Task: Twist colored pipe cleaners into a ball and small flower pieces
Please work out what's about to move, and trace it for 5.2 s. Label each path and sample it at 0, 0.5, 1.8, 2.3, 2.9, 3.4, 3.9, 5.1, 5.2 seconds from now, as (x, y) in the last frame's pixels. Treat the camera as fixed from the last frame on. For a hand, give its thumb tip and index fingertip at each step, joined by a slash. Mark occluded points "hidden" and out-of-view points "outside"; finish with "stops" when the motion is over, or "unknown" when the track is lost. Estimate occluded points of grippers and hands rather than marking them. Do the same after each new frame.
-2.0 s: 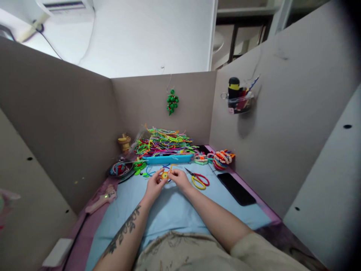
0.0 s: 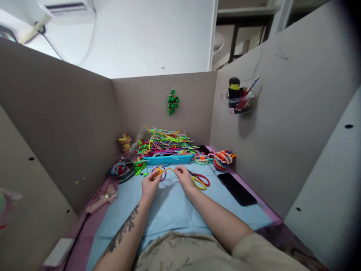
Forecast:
left hand: (162, 174)/(159, 171) (165, 177)/(164, 173) (165, 177)/(163, 173) (165, 176)/(163, 173) (163, 175)/(161, 172) (166, 178)/(165, 175) (168, 180)/(168, 177) (163, 175)/(162, 173) (164, 176)/(163, 175)
right hand: (175, 169)/(175, 170) (173, 173)/(170, 173) (167, 183)/(168, 175) (171, 175)/(169, 174) (166, 180)/(169, 177) (169, 175)/(170, 176) stops

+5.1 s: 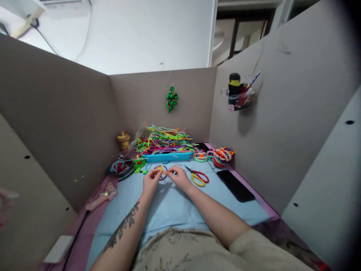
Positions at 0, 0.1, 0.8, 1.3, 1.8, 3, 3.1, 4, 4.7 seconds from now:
orange and purple pipe cleaner ball: (162, 172) (163, 174) (170, 181) (168, 173) (167, 173) (167, 175) (167, 175) (166, 174) (162, 171)
left hand: (162, 172)/(161, 171) (163, 173)/(162, 172) (170, 181)/(169, 181) (166, 176)/(162, 167) (167, 176)/(162, 174) (169, 178)/(164, 176) (169, 178)/(164, 176) (169, 178)/(163, 175) (163, 173)/(157, 172)

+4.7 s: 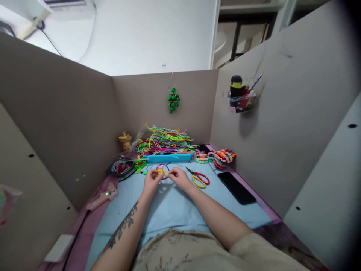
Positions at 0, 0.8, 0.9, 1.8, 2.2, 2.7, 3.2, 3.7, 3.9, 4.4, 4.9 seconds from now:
orange and purple pipe cleaner ball: (162, 172) (170, 180) (170, 180) (166, 175) (165, 175) (167, 175) (167, 174) (165, 173) (165, 174) (168, 175) (164, 173)
left hand: (164, 174)/(158, 173) (170, 180)/(165, 177) (170, 180)/(165, 178) (168, 178)/(163, 176) (168, 178)/(162, 176) (169, 179)/(163, 173) (169, 178)/(162, 176) (166, 176)/(159, 175) (167, 176)/(160, 175) (170, 179)/(163, 177) (166, 175)/(159, 175)

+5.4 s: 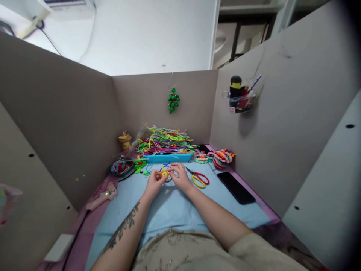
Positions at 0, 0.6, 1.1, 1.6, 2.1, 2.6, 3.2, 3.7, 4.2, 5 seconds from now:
orange and purple pipe cleaner ball: (166, 174) (167, 174) (166, 176) (166, 176) (168, 175) (168, 175) (166, 177) (172, 184) stops
blue pipe cleaner: (149, 170) (149, 170) (149, 170) (149, 170) (149, 170) (149, 170) (149, 170) (149, 170) (149, 170) (167, 167)
left hand: (167, 176)/(160, 175) (168, 178)/(167, 170) (168, 177)/(166, 170) (168, 177)/(166, 169) (168, 179)/(167, 170) (168, 178)/(167, 170) (168, 177)/(166, 170) (164, 176)/(165, 172) (147, 176)/(147, 176) (162, 174)/(162, 173)

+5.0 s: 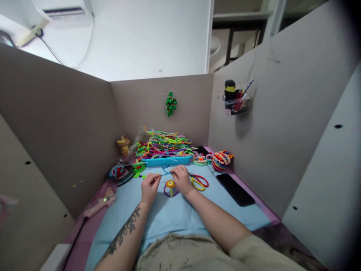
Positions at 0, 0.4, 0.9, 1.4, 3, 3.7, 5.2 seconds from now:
left hand: (161, 178)/(161, 177) (164, 179)/(163, 173) (158, 175)/(156, 172) (170, 186)/(170, 179) (170, 192)/(172, 188) (171, 194)/(174, 189) (148, 171)/(149, 171)
right hand: (173, 174)/(168, 173) (178, 171)/(172, 169) (172, 174)/(169, 168) (174, 162)/(170, 160) (140, 157)/(140, 157) (132, 155)/(133, 157) (188, 172)/(186, 173)

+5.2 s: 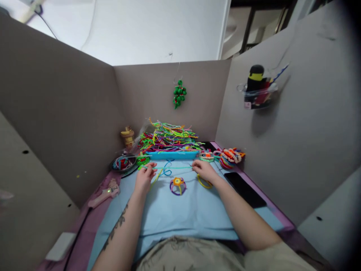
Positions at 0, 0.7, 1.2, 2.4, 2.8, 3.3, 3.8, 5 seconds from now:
orange and purple pipe cleaner ball: (178, 185) (178, 185) (178, 185) (178, 185) (181, 187) (179, 188) (179, 183) (176, 173)
long teal pipe cleaner: (174, 168) (178, 165) (205, 199) (195, 161) (170, 211) (164, 217) (161, 200) (182, 175)
left hand: (152, 165)/(153, 164) (153, 165)/(156, 166) (177, 168)/(178, 167) (176, 177)/(173, 172) (179, 180)/(177, 176) (180, 181)/(178, 178) (177, 176)/(176, 174) (177, 178)/(176, 172)
right hand: (194, 168)/(192, 169) (202, 163)/(200, 164) (187, 167)/(183, 159) (216, 154)/(221, 146) (185, 175)/(182, 175) (189, 190)/(186, 189) (189, 176)/(188, 174) (182, 175)/(179, 176)

